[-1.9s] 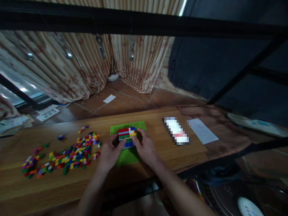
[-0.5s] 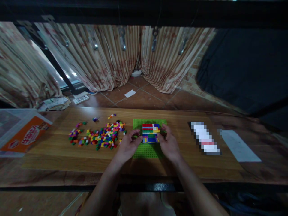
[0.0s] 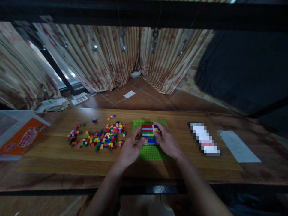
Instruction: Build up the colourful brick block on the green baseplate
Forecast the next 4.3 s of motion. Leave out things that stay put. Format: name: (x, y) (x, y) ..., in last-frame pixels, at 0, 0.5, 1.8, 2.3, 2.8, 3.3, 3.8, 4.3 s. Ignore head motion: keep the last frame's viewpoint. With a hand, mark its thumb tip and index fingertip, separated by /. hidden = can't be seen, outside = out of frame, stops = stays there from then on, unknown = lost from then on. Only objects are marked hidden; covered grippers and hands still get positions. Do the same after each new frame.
left hand: (144, 138)/(142, 127) (145, 139)/(142, 127) (149, 150)/(145, 128) (145, 147)/(142, 129) (123, 141)/(126, 130) (113, 129)/(116, 121) (118, 131)/(123, 129) (109, 134)/(116, 132)
right hand: (155, 132)/(152, 122) (155, 133)/(153, 121) outside unknown

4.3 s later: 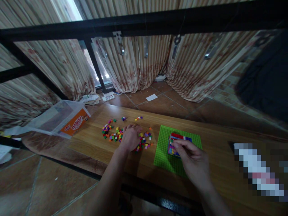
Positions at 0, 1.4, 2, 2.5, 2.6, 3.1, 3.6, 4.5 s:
small lilac brick: hidden hidden (196, 140) (196, 140) (194, 143) (189, 147) (189, 147) hidden
left hand: (137, 133)/(143, 132) (176, 147)/(171, 152) (172, 149)/(169, 142) (176, 152)/(174, 145) (176, 152)/(174, 146) (176, 152)/(174, 146) (176, 152)/(174, 146) (151, 138)/(151, 137)
right hand: (175, 144)/(173, 143) (174, 150)/(170, 149) (196, 141)/(194, 139) (197, 142)/(194, 140) (195, 145)/(193, 143) (191, 149)/(191, 148) (191, 148)/(190, 148) (194, 145)/(191, 144)

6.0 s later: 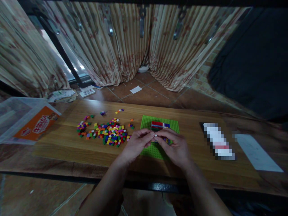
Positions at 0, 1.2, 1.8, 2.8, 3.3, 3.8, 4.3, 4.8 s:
small white brick: (156, 136) (165, 133) (165, 131) hidden hidden hidden hidden hidden
left hand: (157, 133)/(155, 139) (153, 133)/(152, 136) (152, 134)/(152, 136) (126, 125)/(127, 126) (123, 130)/(127, 131) (130, 125)/(132, 127) (152, 135)/(152, 131) (153, 135)/(151, 141)
right hand: (157, 138)/(155, 137) (166, 133)/(166, 132) (168, 131)/(167, 131) (164, 131)/(167, 132) (169, 128)/(170, 128) (173, 126)/(173, 126) (155, 137)/(150, 131) (154, 136)/(152, 138)

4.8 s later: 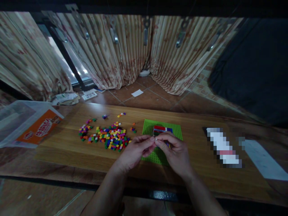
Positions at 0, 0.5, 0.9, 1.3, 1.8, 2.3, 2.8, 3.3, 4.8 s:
small white brick: (155, 140) (174, 131) (164, 138) (165, 138) hidden hidden hidden hidden hidden
small red brick: hidden hidden (152, 140) (152, 140) (151, 141) (154, 140) (169, 132) (164, 136) hidden
left hand: (156, 140)/(153, 146) (150, 136)/(149, 141) (153, 143)/(155, 143) (154, 144)/(156, 143) (153, 143)/(155, 142) (156, 140)/(157, 139) (155, 139)/(157, 137) (154, 141)/(153, 133) (155, 147)/(156, 142)
right hand: (156, 141)/(155, 143) (173, 132)/(173, 132) (166, 138)/(164, 139) (167, 137)/(165, 139) (167, 136)/(166, 138) (159, 141)/(156, 137) (171, 134)/(169, 134) (166, 137)/(163, 137) (172, 132)/(168, 132)

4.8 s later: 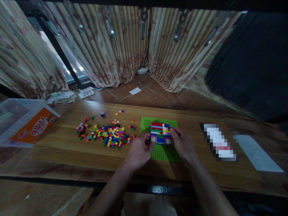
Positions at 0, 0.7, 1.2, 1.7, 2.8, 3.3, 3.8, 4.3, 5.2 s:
left hand: (154, 144)/(156, 138) (125, 134)/(130, 132) (122, 133)/(124, 133) (123, 135)/(126, 135) (156, 133)/(159, 134) (156, 133)/(159, 135) (155, 133)/(159, 135) (155, 132)/(159, 135) (131, 141)/(135, 138)
right hand: (171, 129)/(167, 129) (168, 129)/(167, 129) (167, 130)/(166, 128) (167, 130)/(166, 128) (167, 130)/(165, 128) (165, 130)/(166, 125) (161, 131)/(165, 124) (161, 131)/(165, 124) (154, 140)/(157, 123)

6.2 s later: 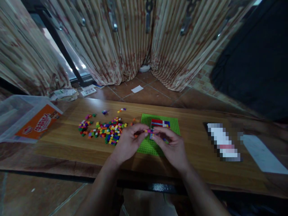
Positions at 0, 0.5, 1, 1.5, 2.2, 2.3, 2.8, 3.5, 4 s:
multicoloured brick block: (160, 127) (160, 127) (160, 127) (160, 127) (155, 129) (155, 129) (155, 130) (156, 129) (158, 128)
small magenta brick: (149, 131) (165, 127) (182, 123) (163, 128) (154, 129) (154, 129) hidden hidden hidden
left hand: (147, 134)/(149, 131) (154, 139)/(154, 133) (147, 132)/(149, 133) (147, 133)/(152, 130) (149, 136)/(155, 130) (149, 136)/(155, 130) (149, 136)/(155, 130) (150, 137)/(155, 130) (151, 139)/(155, 128)
right hand: (154, 137)/(154, 130) (154, 138)/(154, 138) (185, 123)/(184, 120) (165, 129)/(161, 128) (157, 129)/(153, 130) (157, 129)/(154, 130) (156, 129)/(152, 129) (157, 128)/(154, 128) (159, 128)/(155, 129)

